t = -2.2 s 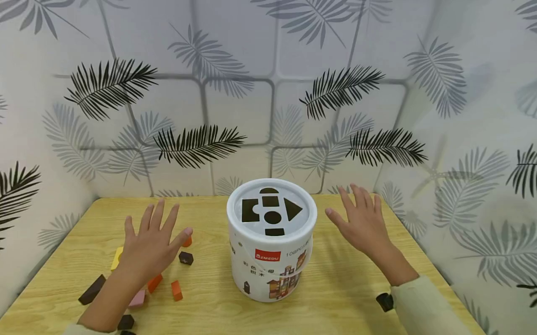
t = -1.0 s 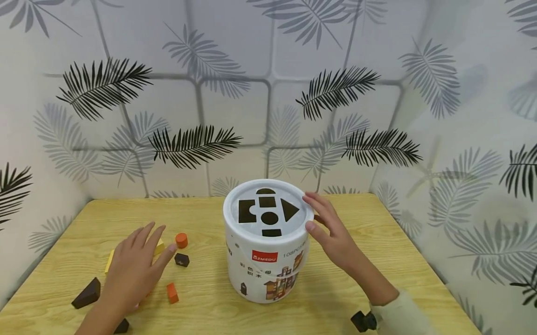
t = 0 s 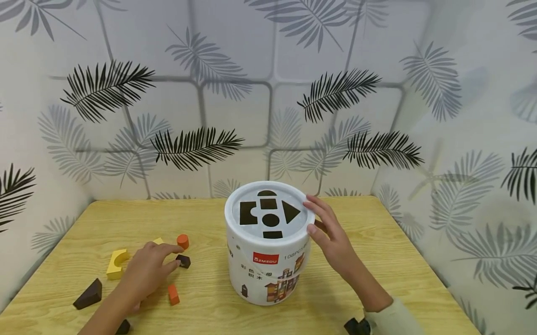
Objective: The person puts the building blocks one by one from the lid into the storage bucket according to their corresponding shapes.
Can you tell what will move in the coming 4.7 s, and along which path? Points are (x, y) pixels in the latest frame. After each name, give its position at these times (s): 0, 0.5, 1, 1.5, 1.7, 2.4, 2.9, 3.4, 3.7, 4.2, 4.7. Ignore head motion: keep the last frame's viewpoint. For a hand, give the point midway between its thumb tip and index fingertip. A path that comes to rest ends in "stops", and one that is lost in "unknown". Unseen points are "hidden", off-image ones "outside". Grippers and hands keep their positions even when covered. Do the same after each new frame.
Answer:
dark brown rectangular block with a plus sign: (184, 262) (183, 262) (183, 261) (185, 242) (190, 232) (241, 221) (266, 226) (271, 230) (271, 232) hidden hidden
left hand: (191, 251) (192, 255) (192, 254) (193, 236) (197, 226) (241, 217) (266, 220) (270, 222) (270, 224) (267, 225) (246, 216)

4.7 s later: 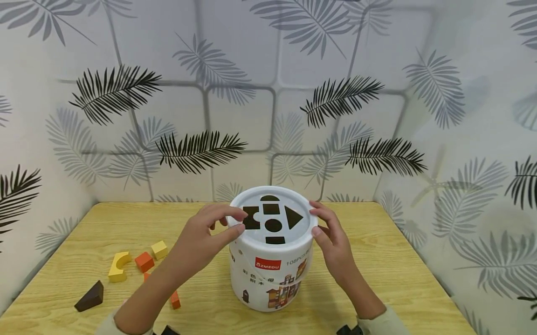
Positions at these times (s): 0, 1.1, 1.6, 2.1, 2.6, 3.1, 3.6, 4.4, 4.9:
orange cylinder block: (185, 244) (185, 244) (185, 244) (184, 246) (184, 245) (184, 246) (187, 239) (202, 215) (234, 211)
left hand: (248, 219) (194, 223) (196, 228) (197, 231) (196, 236) (196, 236) (198, 231) (211, 208) (240, 205)

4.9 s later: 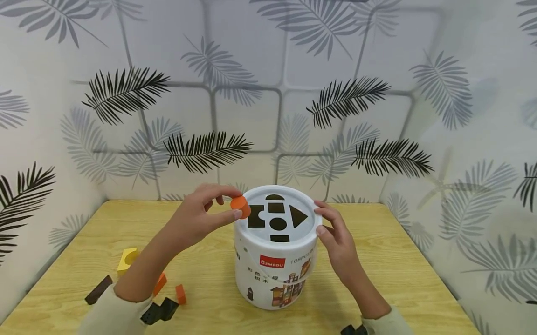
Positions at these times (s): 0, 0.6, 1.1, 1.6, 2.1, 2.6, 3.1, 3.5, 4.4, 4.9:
orange cylinder block: (241, 207) (273, 214) (277, 221) hidden hidden hidden hidden hidden hidden hidden
yellow cube block: (167, 248) (167, 248) (167, 248) (167, 248) (167, 248) (167, 248) (167, 248) (167, 248) (166, 246) (173, 239)
left hand: (245, 203) (276, 211) (280, 218) (269, 210) (230, 209) (197, 223) (181, 230) (178, 235) (177, 239) (186, 232)

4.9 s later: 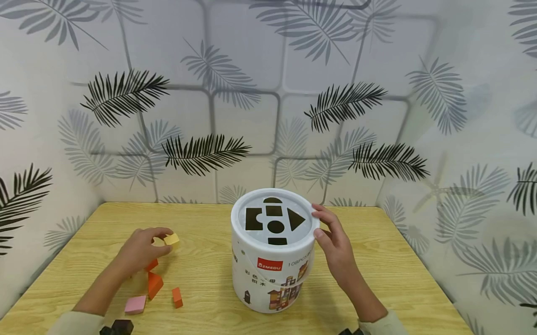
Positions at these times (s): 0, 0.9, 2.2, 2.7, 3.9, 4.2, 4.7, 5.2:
yellow cube block: (171, 241) (206, 199) (275, 206) (274, 209) hidden hidden hidden hidden
left hand: (183, 234) (215, 197) (276, 202) (274, 204) (214, 209) (192, 218) (166, 236) (160, 249)

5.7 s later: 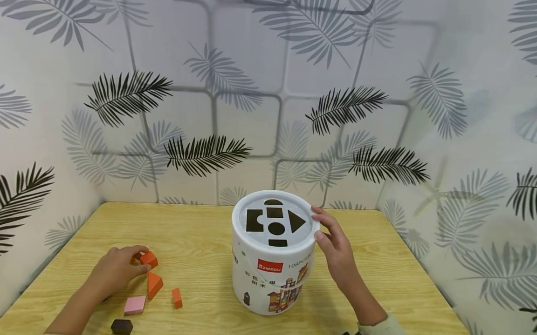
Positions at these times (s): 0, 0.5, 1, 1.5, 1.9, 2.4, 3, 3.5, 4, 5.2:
orange cube block: (149, 261) (150, 258) (166, 242) (195, 222) (218, 205) (246, 196) (274, 208) (276, 211) (275, 215) hidden
left hand: (163, 252) (164, 248) (178, 234) (201, 216) (224, 201) (251, 195) (275, 202) (276, 206) (274, 206) (181, 217)

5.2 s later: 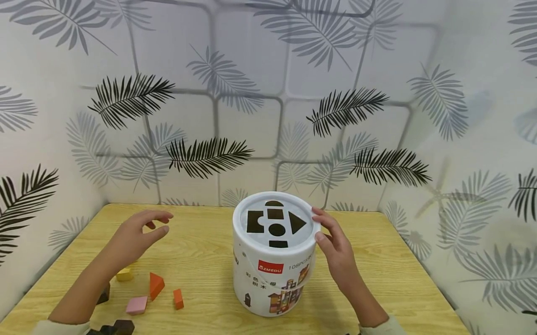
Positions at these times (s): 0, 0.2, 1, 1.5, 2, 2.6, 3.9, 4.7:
yellow arch block: (125, 273) (125, 273) (125, 273) (125, 273) (125, 264) (126, 264) (161, 248) (213, 216)
left hand: (182, 218) (168, 226) (142, 253) (142, 253) (144, 253) (146, 255) (179, 236) (223, 211)

